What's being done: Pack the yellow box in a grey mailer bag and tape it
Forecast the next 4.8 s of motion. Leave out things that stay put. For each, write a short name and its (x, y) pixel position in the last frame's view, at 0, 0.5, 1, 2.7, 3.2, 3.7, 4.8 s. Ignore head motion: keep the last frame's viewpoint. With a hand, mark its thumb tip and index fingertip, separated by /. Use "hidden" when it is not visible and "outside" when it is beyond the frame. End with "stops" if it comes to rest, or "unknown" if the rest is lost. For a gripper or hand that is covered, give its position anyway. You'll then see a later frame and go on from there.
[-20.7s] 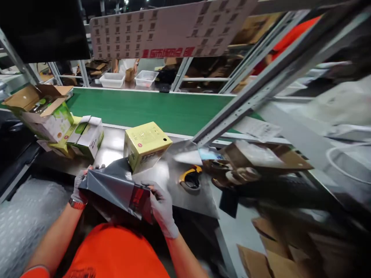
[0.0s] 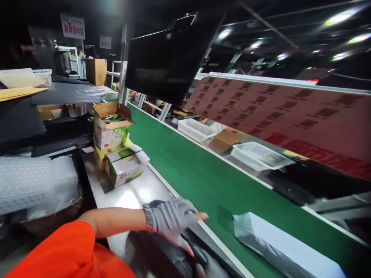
grey plastic mailer bag: (162, 256) (174, 259) (179, 271) hidden hidden hidden (198, 270)
left hand: (191, 248)/(199, 216) (159, 246)/(179, 231) (167, 238)/(182, 245) unknown

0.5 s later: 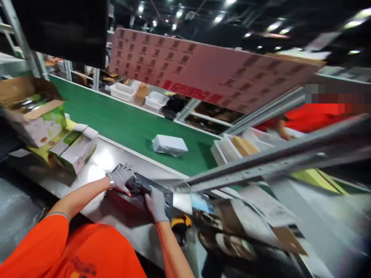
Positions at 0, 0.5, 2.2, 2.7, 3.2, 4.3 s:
grey plastic mailer bag: (139, 195) (144, 198) hidden hidden hidden (151, 189)
orange tape dispenser: (180, 228) (180, 228) hidden (174, 201) (190, 215) (179, 230)
left hand: (129, 195)/(137, 175) (132, 185)/(140, 182) unknown

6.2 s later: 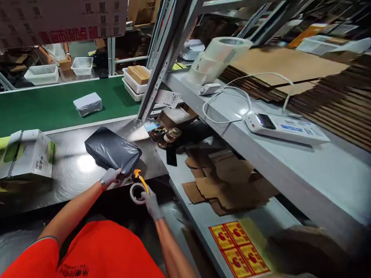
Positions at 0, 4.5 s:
grey plastic mailer bag: (113, 151) (125, 147)

